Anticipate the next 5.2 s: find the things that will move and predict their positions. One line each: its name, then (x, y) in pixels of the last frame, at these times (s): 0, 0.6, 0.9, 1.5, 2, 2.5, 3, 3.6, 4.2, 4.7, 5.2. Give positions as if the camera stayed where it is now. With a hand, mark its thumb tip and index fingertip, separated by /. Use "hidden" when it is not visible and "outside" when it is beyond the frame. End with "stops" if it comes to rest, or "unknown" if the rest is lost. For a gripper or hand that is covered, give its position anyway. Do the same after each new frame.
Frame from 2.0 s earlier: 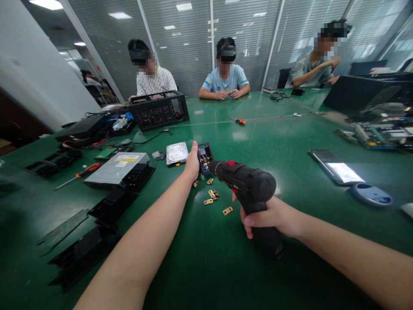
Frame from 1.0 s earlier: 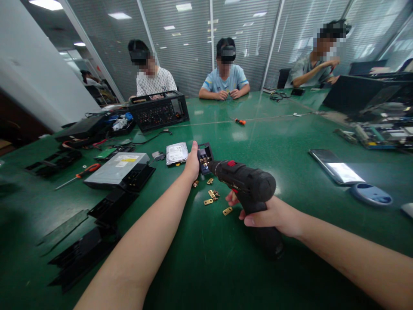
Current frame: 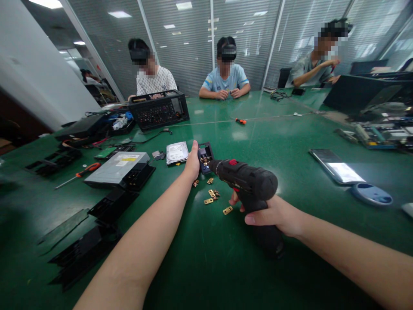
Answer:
left hand: (195, 137)/(205, 151) (195, 136)/(204, 150) (195, 136)/(204, 150) (193, 137)/(203, 151) (207, 147)/(205, 150) (208, 150)/(205, 151) (208, 150)/(205, 151) (200, 140)/(204, 151) unknown
right hand: (240, 227)/(234, 205) (240, 227)/(234, 205) (240, 225)/(233, 204) (240, 228)/(232, 203) (238, 227)/(233, 205) (238, 228)/(233, 205) (238, 229)/(233, 204) (238, 227)/(235, 205) (239, 225)/(231, 205) (235, 225)/(229, 203) (230, 226)/(229, 212)

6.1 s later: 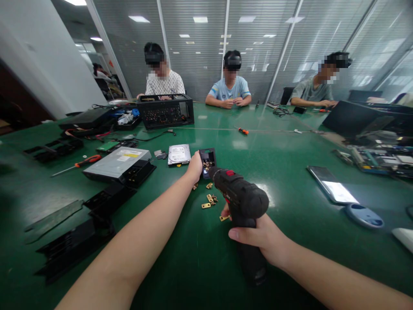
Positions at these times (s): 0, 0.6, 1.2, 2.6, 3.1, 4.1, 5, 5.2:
right hand: (222, 236)/(228, 218) (223, 235)/(227, 218) (223, 235)/(226, 217) (223, 247)/(228, 219) (221, 240)/(228, 215) (222, 243)/(229, 215) (225, 238)/(232, 220) (225, 238)/(231, 220)

